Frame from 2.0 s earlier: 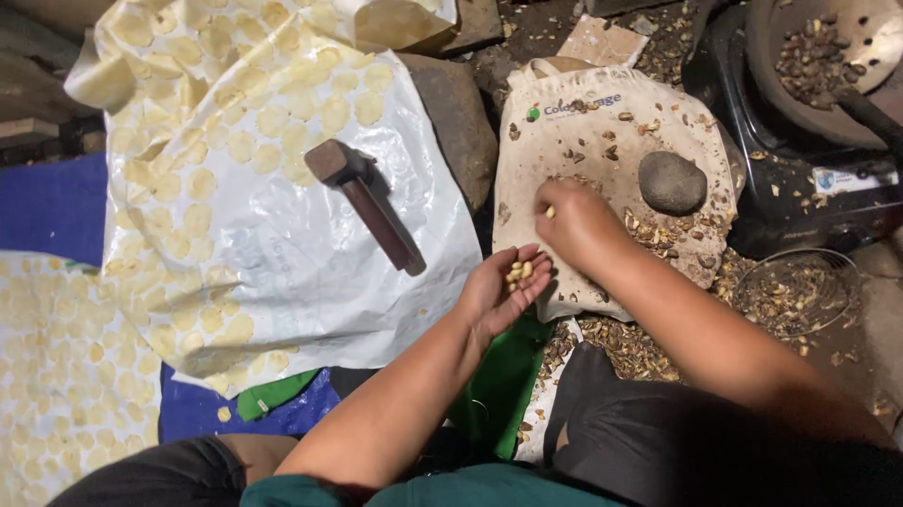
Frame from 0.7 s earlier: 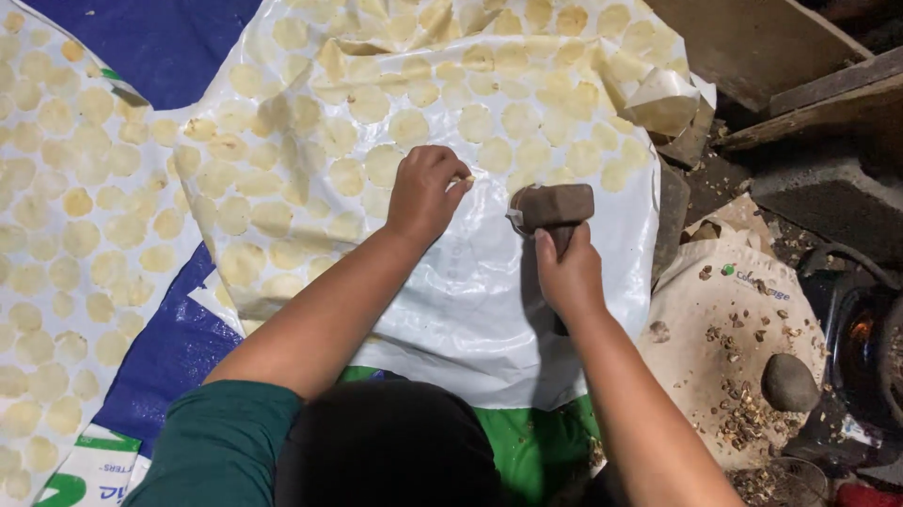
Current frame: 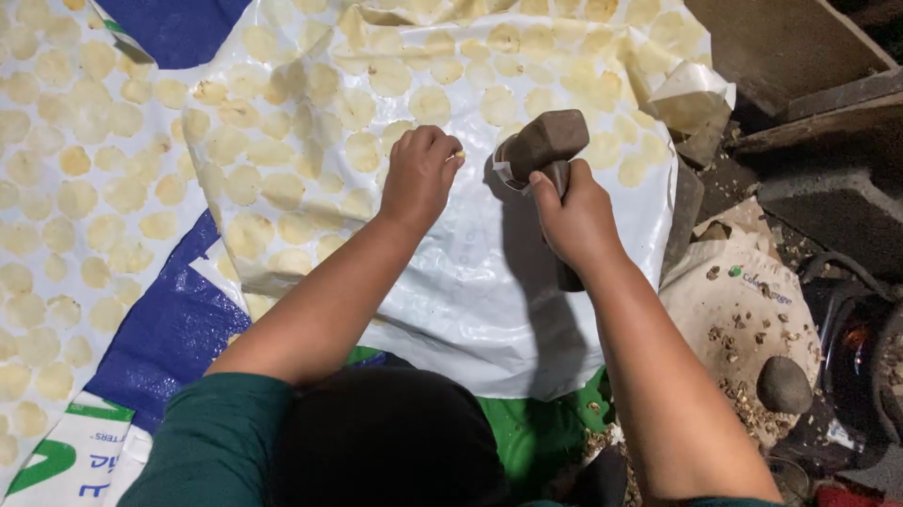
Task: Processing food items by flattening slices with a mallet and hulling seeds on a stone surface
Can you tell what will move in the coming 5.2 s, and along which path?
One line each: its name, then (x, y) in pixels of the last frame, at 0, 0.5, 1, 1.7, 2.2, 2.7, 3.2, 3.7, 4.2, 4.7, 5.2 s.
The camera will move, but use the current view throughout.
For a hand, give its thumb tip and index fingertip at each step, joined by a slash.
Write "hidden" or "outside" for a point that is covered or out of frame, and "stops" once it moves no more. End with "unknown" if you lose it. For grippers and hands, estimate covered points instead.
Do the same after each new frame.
brown mallet: (550, 166) (648, 153) (557, 177) (502, 128) (558, 84) (486, 138) (514, 131) (497, 186) (598, 119) (499, 183) (502, 179)
handful of peeled seeds: (457, 156) (450, 164) (443, 172) hidden hidden hidden hidden hidden hidden hidden hidden
left hand: (461, 166)/(459, 155) (492, 190)/(490, 179) (448, 167)/(448, 155) (456, 159)/(448, 148) (454, 159)/(454, 160) (433, 209)/(431, 191) (456, 180)/(458, 178) (424, 177)/(425, 162) (458, 182)/(463, 175) (429, 174)/(427, 150) (431, 173)/(426, 165)
right hand: (535, 185)/(558, 192) (602, 191)/(620, 177) (540, 183)/(566, 184) (504, 148)/(529, 145) (550, 99)/(562, 115) (481, 158)/(509, 163) (501, 147)/(529, 160) (495, 205)/(526, 200) (588, 137)/(599, 149) (495, 216)/(525, 210) (494, 199)/(525, 202)

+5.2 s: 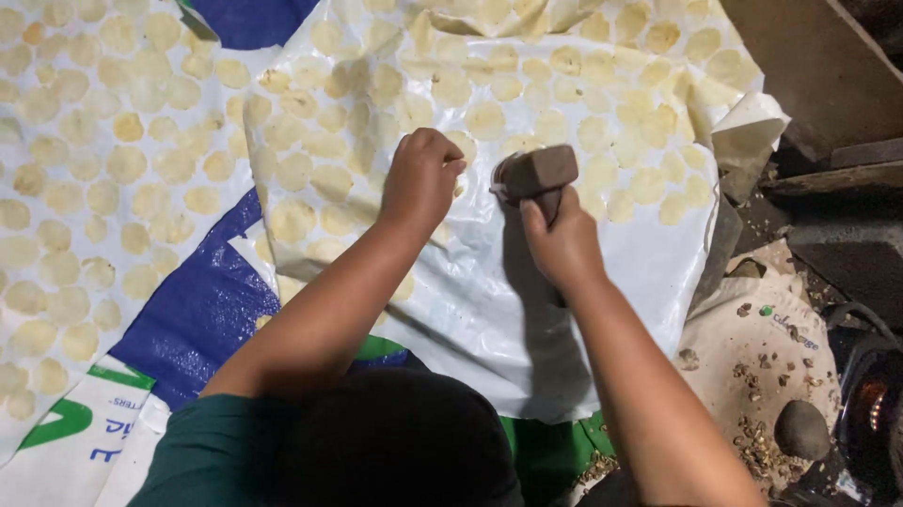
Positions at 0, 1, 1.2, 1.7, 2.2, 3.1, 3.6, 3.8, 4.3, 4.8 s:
brown mallet: (540, 184) (609, 129) (510, 173) (548, 229) (592, 136) (766, 322) (757, 271) (813, 260) (690, 275) (608, 312)
white plastic sheet with flattened chips: (477, 190) (477, 190) (477, 190) (477, 190) (477, 190) (477, 190) (477, 190) (477, 190) (477, 190) (438, 178)
left hand: (465, 169)/(461, 161) (474, 173)/(479, 156) (428, 150)/(439, 143) (439, 186)/(436, 176) (464, 171)/(474, 149) (666, 237)/(667, 235) (694, 218)/(708, 205) (567, 166)/(583, 152) (262, 88)/(264, 59) (243, 42)/(229, 37)
right hand: (527, 203)/(554, 211) (579, 152)/(592, 158) (506, 189)/(533, 183) (541, 240)/(555, 241) (553, 178)/(564, 174) (726, 315)/(718, 340) (718, 279)/(723, 296) (782, 262)/(767, 276) (665, 283)/(673, 288) (708, 241)/(710, 239)

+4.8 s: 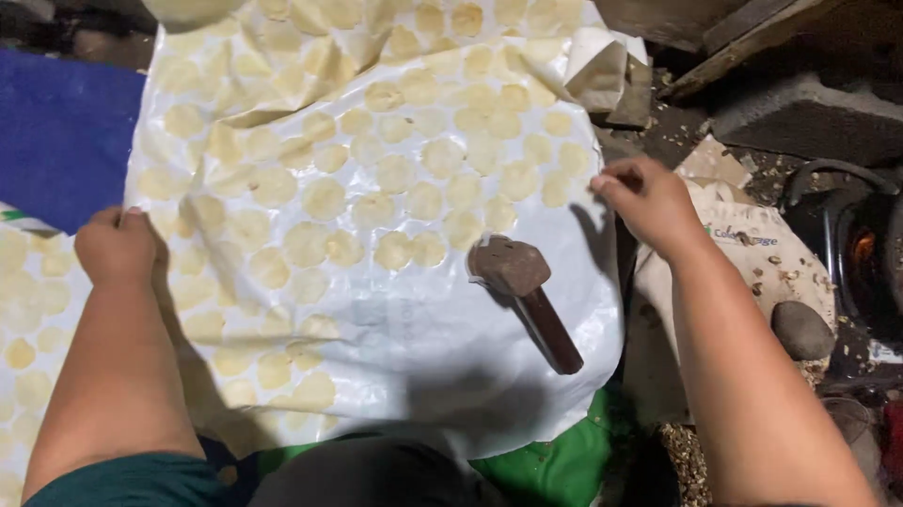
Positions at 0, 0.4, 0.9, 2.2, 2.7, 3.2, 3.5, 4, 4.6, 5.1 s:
white plastic sheet with flattened chips: (374, 225) (384, 228) (393, 242) (419, 221) (552, 199) stops
wire strainer with metal handle: outside outside outside outside outside outside outside outside outside (774, 471)
left hand: (133, 214)/(123, 216) (120, 180)/(129, 202) unknown
right hand: (598, 185)/(605, 179) (581, 88)/(579, 95) (668, 102)/(669, 103) (679, 266)/(669, 258) (742, 388)/(757, 375) outside outside outside (784, 491)/(769, 461) (688, 475)/(685, 490)

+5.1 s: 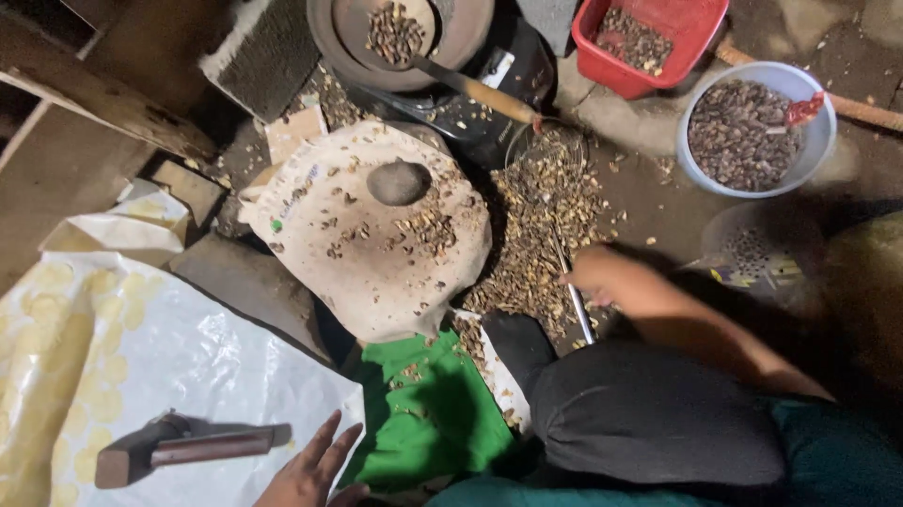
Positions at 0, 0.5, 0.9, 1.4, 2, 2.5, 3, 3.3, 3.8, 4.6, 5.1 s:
perforated spatula with wooden handle: (451, 79) (451, 79) (451, 79) (451, 79) outside outside (514, 34) (509, 27) outside outside outside
wire strainer with metal handle: (553, 228) (556, 239) (657, 168) (399, 67) (319, 46) (391, 65) (334, 28) (329, 43) (400, 74) (381, 87) (381, 87)
red plastic basket: (646, 37) (646, 37) (646, 37) (646, 37) (646, 37) (646, 37) (646, 37) (646, 37) (646, 37) (646, 37) (697, 28)
left hand: (363, 488)/(356, 429) (352, 486)/(347, 427) (444, 388)/(439, 328) (406, 238)/(404, 226) (332, 137)/(356, 151) (374, 119)/(401, 140) (329, 110)/(359, 128) (326, 121)/(355, 137) (380, 127)/(407, 145) (362, 243)/(333, 230) (380, 325)/(345, 285)
right hand: (566, 272)/(582, 282) (555, 277)/(553, 282) (554, 262)/(546, 255) (526, 93)/(540, 81) (541, 79)/(535, 57) (529, 97)/(528, 48) (544, 67)/(541, 55) (544, 64)/(536, 61) (532, 96)/(528, 56) (697, 80)/(680, 95) (677, 120)/(702, 105)

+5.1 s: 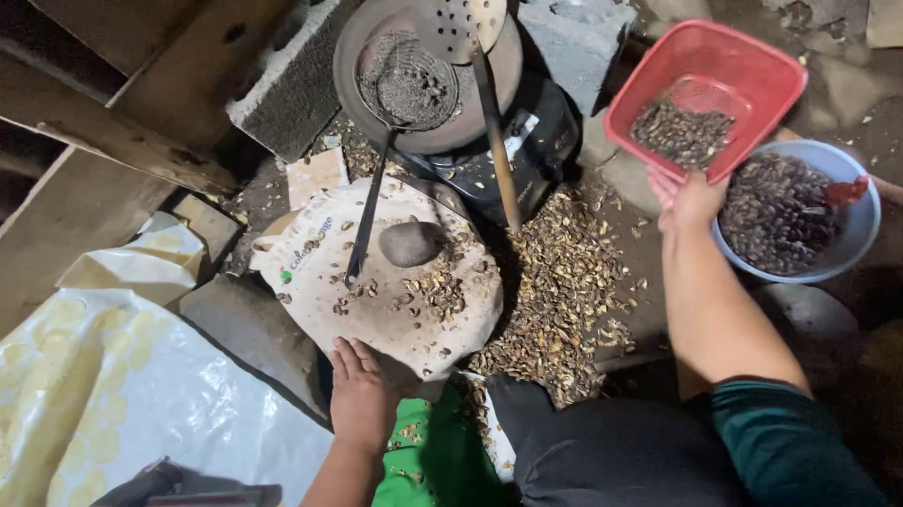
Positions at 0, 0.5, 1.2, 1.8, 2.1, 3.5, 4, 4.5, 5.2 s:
perforated spatula with wooden handle: (487, 99) (487, 99) (719, 134) (726, 159) (733, 161) (638, 238) (629, 262) (644, 288) (606, 276)
wire strainer with metal handle: (388, 148) (388, 148) (388, 148) (388, 148) (388, 148) (388, 148) (388, 148) (388, 148) (365, 151)
red plastic basket: (704, 103) (679, 134) (679, 134) (679, 134) (679, 134) (601, 191) (593, 217) stops
left hand: (388, 380)/(354, 341) (377, 368)/(357, 336) (372, 372)/(354, 341) (373, 365)/(356, 338) (380, 358)/(359, 334) (380, 360)/(358, 331) (380, 360)/(356, 329) (378, 338)/(362, 321) (322, 238)/(357, 249)
right hand: (694, 175)/(721, 159) (613, 158)/(591, 171) (713, 244)/(737, 198) (762, 199)/(781, 191) (785, 180)/(796, 181) (681, 207)/(692, 223) (673, 268)/(670, 271) (679, 304)/(668, 294) (685, 313)/(664, 293)

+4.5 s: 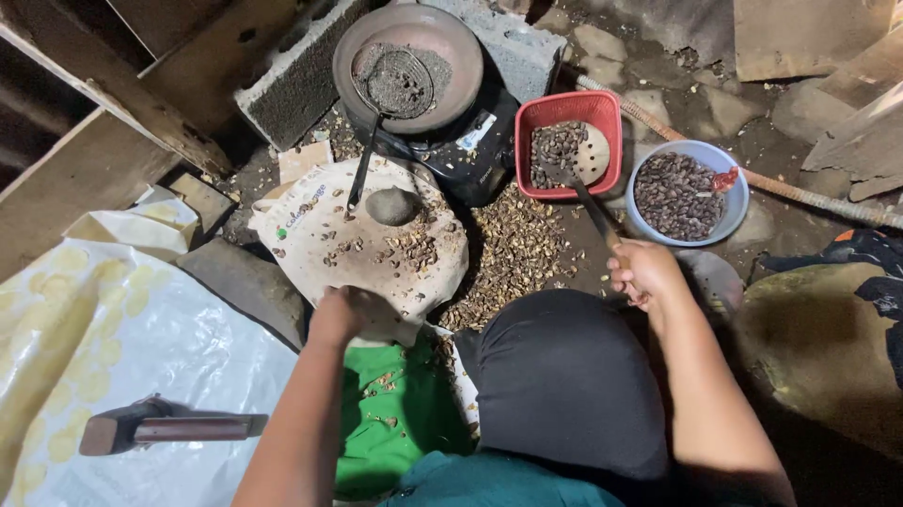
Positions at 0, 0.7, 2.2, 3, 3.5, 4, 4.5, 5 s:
perforated spatula with wooden handle: (588, 201) (561, 200) (432, 55) (473, 86) (523, 293) (526, 299) stops
wire strainer with metal handle: (375, 128) (353, 134) (334, 68) (340, 110) (361, 127) (354, 147) (354, 147) (362, 161)
red plastic basket: (567, 144) (567, 144) (567, 144) (567, 144) (567, 144) (549, 157) (621, 127) (566, 145)
left hand: (357, 302)/(341, 288) (320, 183)/(351, 195) (268, 156)/(313, 173) (305, 195)/(343, 203) (332, 205)/(361, 210) (317, 307)/(311, 307) (339, 331)/(322, 304) (379, 295)/(376, 280)
right hand: (619, 249)/(611, 246) (624, 260)/(608, 248) (493, 141)/(487, 107) (512, 212)/(520, 194) (563, 313)/(563, 309) (574, 210)/(580, 215) (619, 176)/(604, 180) (347, 211)/(349, 195)

